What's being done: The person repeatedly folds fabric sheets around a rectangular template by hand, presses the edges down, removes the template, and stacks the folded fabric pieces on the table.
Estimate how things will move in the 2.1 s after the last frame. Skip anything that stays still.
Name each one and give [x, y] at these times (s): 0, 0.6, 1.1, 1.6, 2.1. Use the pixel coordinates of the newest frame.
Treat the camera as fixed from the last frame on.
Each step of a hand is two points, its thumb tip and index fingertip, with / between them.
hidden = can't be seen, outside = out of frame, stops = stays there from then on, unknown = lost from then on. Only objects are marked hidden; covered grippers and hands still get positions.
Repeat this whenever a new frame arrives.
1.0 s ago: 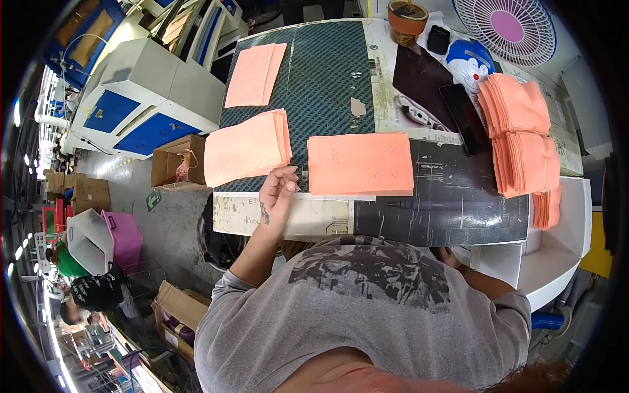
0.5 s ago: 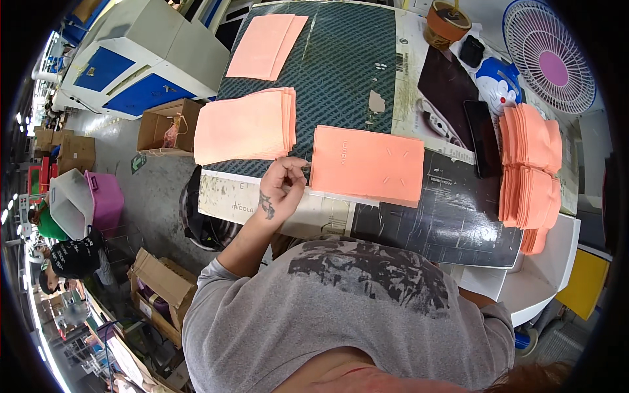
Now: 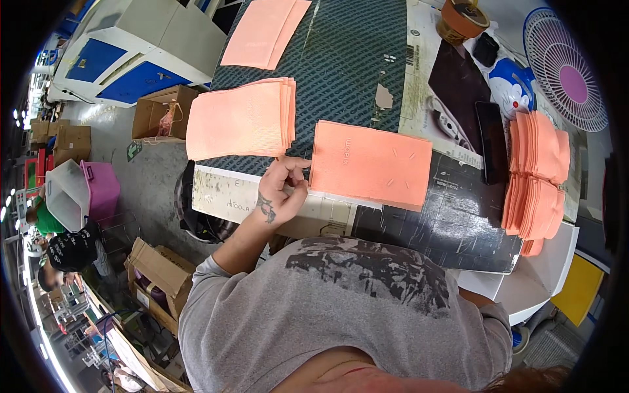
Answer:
right hand: [417, 268]/[407, 267] [417, 268]/[411, 264] [424, 251]/[419, 247] [450, 220]/[445, 217] [410, 246]/[407, 242]

